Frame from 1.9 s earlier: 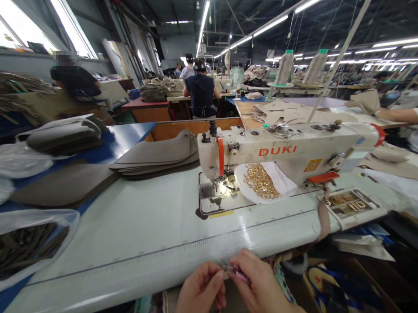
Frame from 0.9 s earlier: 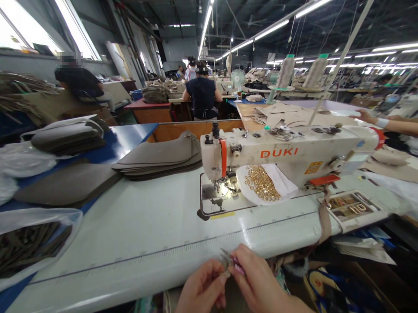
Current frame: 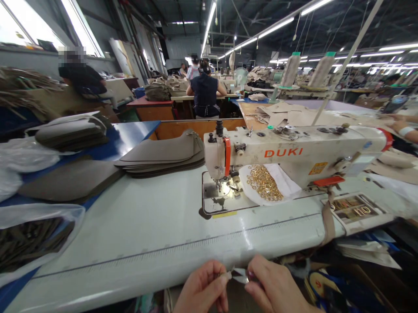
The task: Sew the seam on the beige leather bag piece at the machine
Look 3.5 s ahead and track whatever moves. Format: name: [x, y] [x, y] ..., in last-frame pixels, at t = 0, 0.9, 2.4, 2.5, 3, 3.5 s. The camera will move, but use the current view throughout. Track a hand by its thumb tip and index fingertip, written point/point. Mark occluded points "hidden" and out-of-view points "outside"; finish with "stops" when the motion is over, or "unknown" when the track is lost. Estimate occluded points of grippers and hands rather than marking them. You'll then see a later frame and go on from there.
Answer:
pink-handled scissors: [244, 277] [245, 250] [246, 267] [246, 268] [247, 267] [243, 267]
left hand: [231, 274]/[227, 285] [233, 277]/[228, 287] [227, 282]/[235, 269] [227, 282]/[235, 269] [224, 285]/[233, 265] [223, 287]/[234, 269]
right hand: [248, 283]/[252, 287] [250, 258]/[250, 273] [234, 272]/[230, 274] [233, 272]/[230, 274] [232, 274]/[230, 272] [232, 269]/[228, 273]

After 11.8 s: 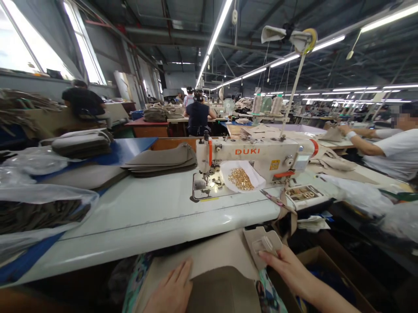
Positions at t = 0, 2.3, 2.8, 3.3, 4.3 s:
beige leather bag piece: [212, 271] [160, 197] [158, 192] [160, 192] [156, 199]
left hand: [172, 294]/[189, 285] [176, 185]/[178, 189] [188, 178]/[189, 181] [194, 179]/[196, 182] [196, 182]/[199, 185]

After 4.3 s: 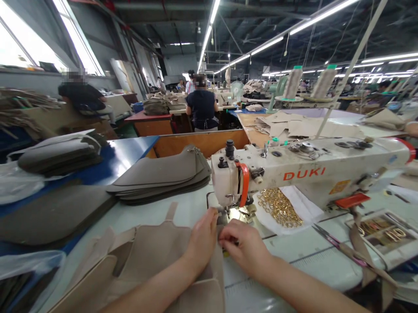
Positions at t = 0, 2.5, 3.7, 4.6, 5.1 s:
beige leather bag piece: [153, 265] [163, 258] [173, 268] [171, 279] [159, 268]
left hand: [215, 217]/[220, 221] [214, 243]/[224, 232] [213, 227]/[211, 235] [224, 226]/[219, 232] [225, 229]/[227, 236]
right hand: [224, 242]/[223, 245] [228, 254]/[229, 260] [226, 252]/[212, 257] [212, 253]/[190, 252] unknown

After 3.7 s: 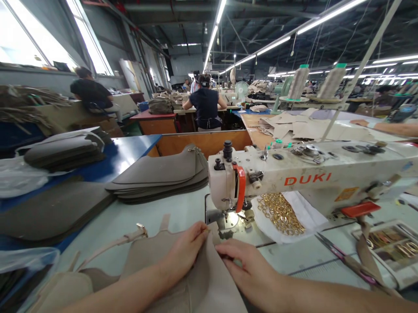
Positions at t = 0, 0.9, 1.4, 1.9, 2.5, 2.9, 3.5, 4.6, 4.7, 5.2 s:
beige leather bag piece: [163, 274] [162, 285] [147, 275] [148, 258] [151, 267] [153, 266] [154, 265] [155, 256] stops
left hand: [209, 231]/[207, 239] [220, 230]/[215, 236] [220, 235]/[223, 242] [221, 251]/[215, 266] [218, 246]/[210, 246] [219, 246]/[211, 249] [220, 245]/[212, 248] [210, 242]/[212, 249] [210, 243]/[211, 250] [206, 241]/[210, 242]
right hand: [220, 260]/[206, 264] [208, 258]/[184, 255] unknown

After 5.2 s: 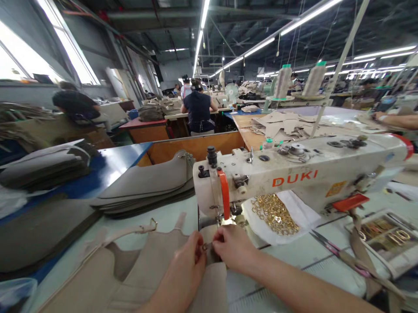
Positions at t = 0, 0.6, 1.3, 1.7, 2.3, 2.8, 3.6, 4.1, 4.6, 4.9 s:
beige leather bag piece: [145, 274] [142, 284] [139, 296] [139, 290] [145, 284] [144, 284] [149, 277] [149, 274] [152, 271] [153, 270]
left hand: [200, 251]/[204, 252] [204, 245]/[210, 250] [209, 243]/[212, 252] [209, 243]/[212, 251] [209, 242]/[212, 252] [211, 243]/[214, 252] [211, 243]/[214, 253] [211, 243]/[215, 251] [214, 237]/[218, 244] [214, 236]/[219, 244]

